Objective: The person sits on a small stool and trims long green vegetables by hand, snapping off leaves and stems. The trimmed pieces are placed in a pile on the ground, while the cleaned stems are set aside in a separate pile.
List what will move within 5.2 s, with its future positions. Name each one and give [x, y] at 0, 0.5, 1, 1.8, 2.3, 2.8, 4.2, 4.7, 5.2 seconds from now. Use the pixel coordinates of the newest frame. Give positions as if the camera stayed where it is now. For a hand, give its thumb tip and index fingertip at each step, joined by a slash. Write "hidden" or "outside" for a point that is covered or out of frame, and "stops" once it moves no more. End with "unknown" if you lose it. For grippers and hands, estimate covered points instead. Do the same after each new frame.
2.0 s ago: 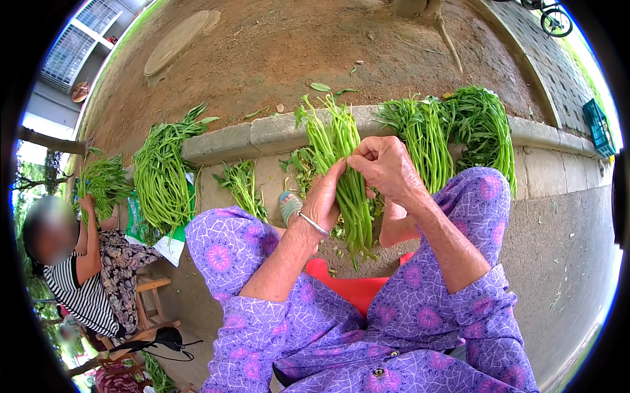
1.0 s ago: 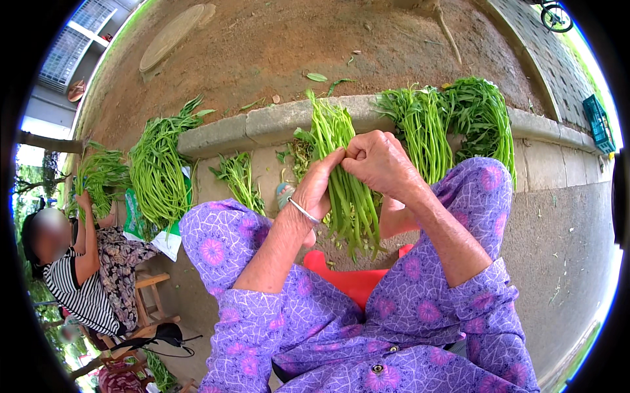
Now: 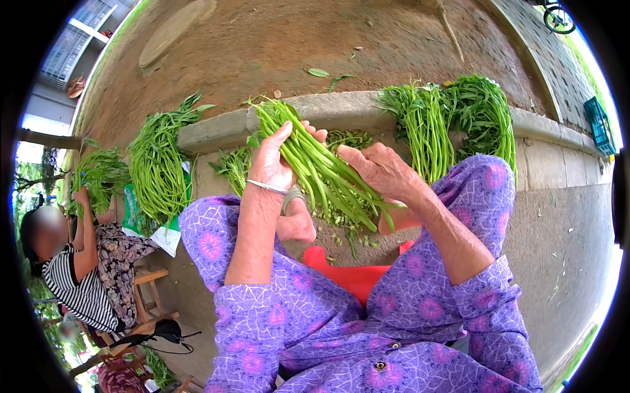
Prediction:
bunch of green water spinach stems: [316, 162] [306, 157] [323, 160] [334, 160] [277, 133] [195, 138] [259, 162] [240, 163] [232, 163]
left hand: [288, 121]/[303, 124] [285, 119]/[303, 119] [306, 115]/[329, 124] [337, 148]/[341, 151] [275, 118]/[287, 117] [182, 91]/[204, 87] [250, 147]/[277, 142] [228, 148]/[254, 140] [222, 148]/[246, 139]
right hand: [340, 151]/[359, 174] [330, 159]/[329, 191] [323, 170]/[317, 184] [330, 181]/[340, 177] [315, 217]/[321, 196] [331, 182]/[330, 174] [332, 156]/[333, 165] [354, 149]/[356, 157] [367, 142]/[366, 148]

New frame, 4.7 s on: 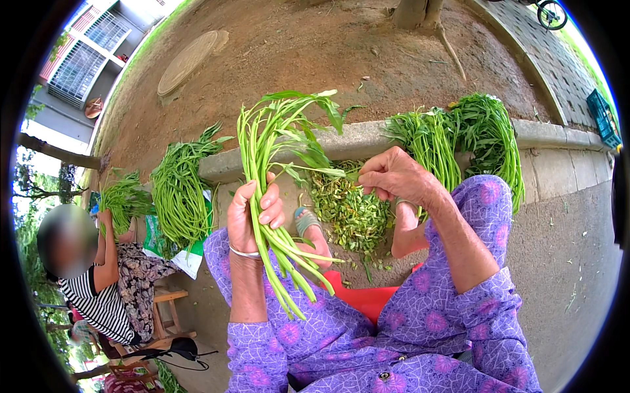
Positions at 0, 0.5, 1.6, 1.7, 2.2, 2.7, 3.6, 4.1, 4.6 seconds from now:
left hand: [249, 182]/[272, 175] [244, 181]/[264, 174] [246, 194]/[269, 191] [252, 197]/[276, 193] [253, 205]/[281, 206] [247, 200]/[271, 196] [257, 200]/[283, 198] [241, 194]/[264, 187] [249, 193]/[273, 186]
right hand: [360, 179]/[363, 187] [371, 173]/[371, 178] [406, 121]/[400, 118] [412, 114]/[406, 107] [395, 121]/[386, 117] [396, 120]/[394, 135] [422, 100]/[414, 110] [380, 145]/[376, 150] [344, 185]/[335, 179]

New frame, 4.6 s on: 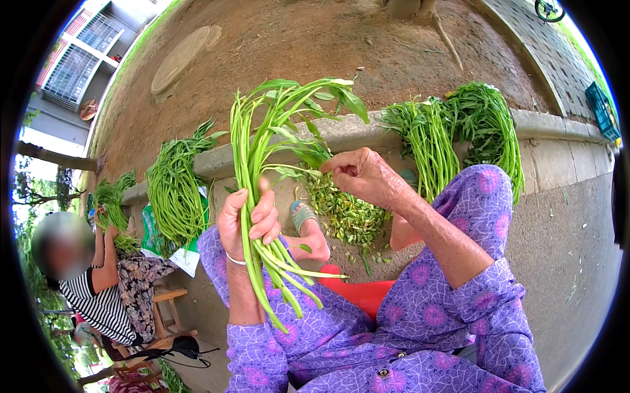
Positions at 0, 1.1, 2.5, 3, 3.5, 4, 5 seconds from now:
bunch of green water spinach stems: [250, 195] [268, 189] [257, 192] [256, 192] [257, 194] [258, 195] hidden
left hand: [239, 189]/[264, 181] [260, 179]/[277, 174] [246, 180]/[263, 176] stops
right hand: [338, 179]/[329, 172] [328, 216]/[330, 218] [329, 201]/[314, 200] [330, 214]/[330, 216] [340, 192]/[343, 198] [351, 163]/[351, 172] [330, 212]/[325, 204]

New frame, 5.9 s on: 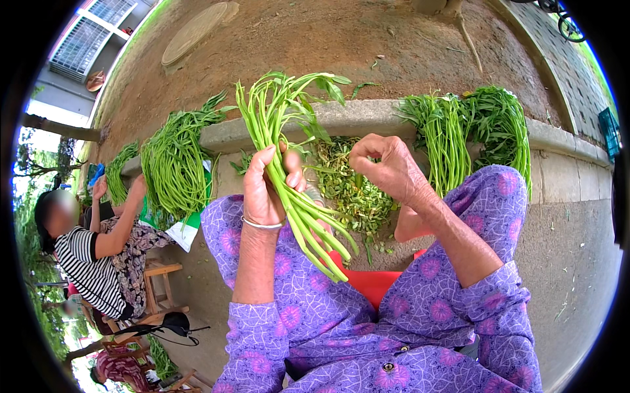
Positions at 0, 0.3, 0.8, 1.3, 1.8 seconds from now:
bunch of green water spinach stems: [277, 169] [277, 169] [291, 170] [309, 161] [192, 138]
left hand: [265, 147]/[283, 146] [268, 147]/[284, 146] [285, 147]/[300, 147] [315, 146]/[318, 146] [151, 127]/[170, 121]
right hand: [359, 161]/[355, 155] [344, 176]/[340, 168] [352, 173]/[352, 174] [359, 156]/[356, 146] [369, 170]/[367, 163]

